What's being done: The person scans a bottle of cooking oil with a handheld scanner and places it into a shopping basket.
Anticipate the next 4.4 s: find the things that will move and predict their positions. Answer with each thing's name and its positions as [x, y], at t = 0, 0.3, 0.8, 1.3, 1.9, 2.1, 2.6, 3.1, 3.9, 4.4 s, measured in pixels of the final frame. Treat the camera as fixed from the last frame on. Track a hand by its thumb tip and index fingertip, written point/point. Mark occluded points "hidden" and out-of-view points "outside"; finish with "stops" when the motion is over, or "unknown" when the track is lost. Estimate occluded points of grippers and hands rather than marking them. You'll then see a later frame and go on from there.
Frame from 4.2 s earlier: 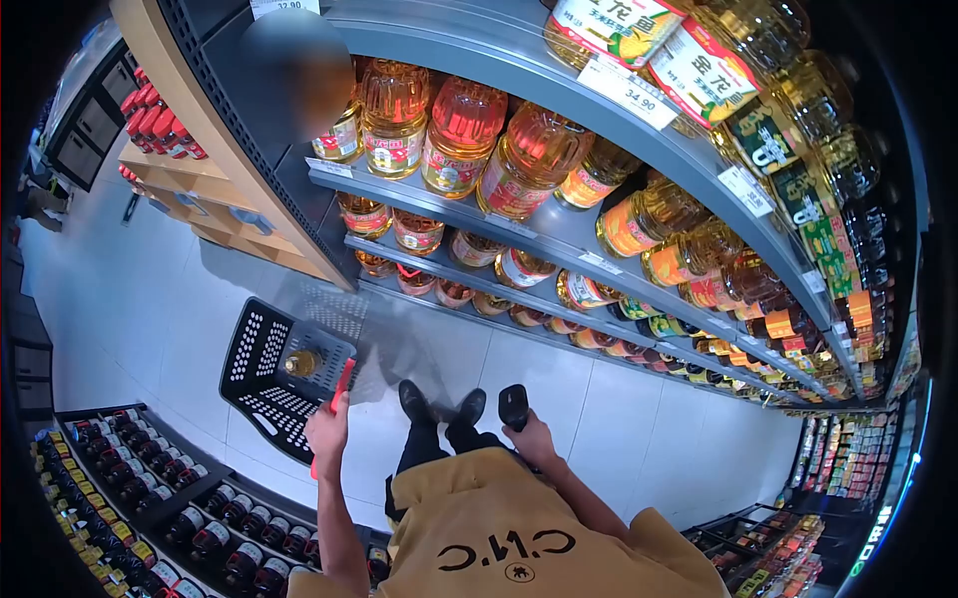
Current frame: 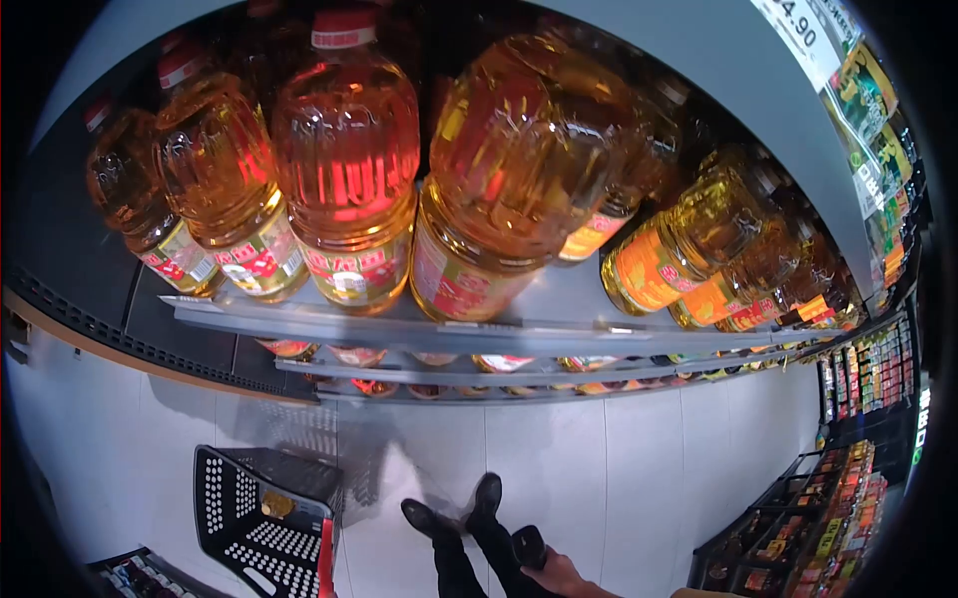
black shopping basket with red handle: hidden [283, 526] [292, 546] [302, 570] [303, 572] [302, 567] [324, 569] [342, 572] [331, 572] [338, 580]
black handheld barcode scanner: hidden [532, 548] [559, 534] [600, 504] [599, 484] [598, 485] [611, 471] [621, 456] stops

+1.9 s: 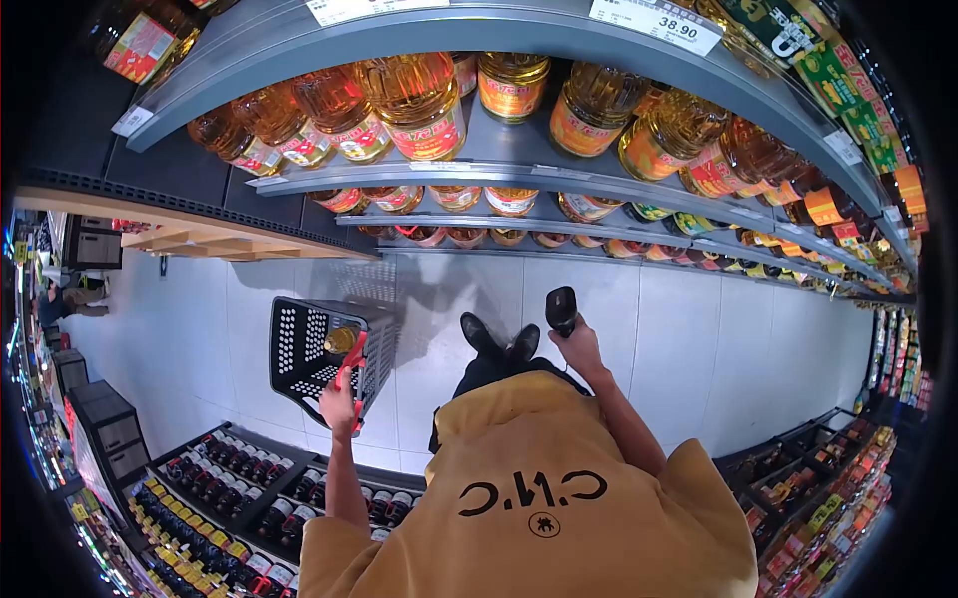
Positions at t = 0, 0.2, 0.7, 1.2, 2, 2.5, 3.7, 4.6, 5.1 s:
black shopping basket with red handle: [331, 356] [332, 354] [347, 356] [360, 360] [351, 359] [354, 363] [392, 363] [352, 376] [367, 373]
black handheld barcode scanner: [561, 309] [557, 308] [569, 298] [584, 288] [579, 280] [579, 283] [606, 304] [603, 328] [610, 310]
left hand: [346, 369]/[344, 387] [347, 369]/[347, 385] [348, 367]/[344, 384] [351, 359]/[344, 378] [349, 361]/[342, 379] [352, 359]/[349, 375] [412, 379]/[389, 383] [406, 369]/[396, 382] [419, 374]/[408, 381]
right hand: [553, 333]/[566, 319] [548, 330]/[563, 318] [565, 322]/[576, 310] [581, 312]/[591, 300] [575, 304]/[584, 290] [576, 307]/[584, 293] [601, 326]/[606, 310] [593, 351]/[605, 337] [602, 333]/[612, 320]

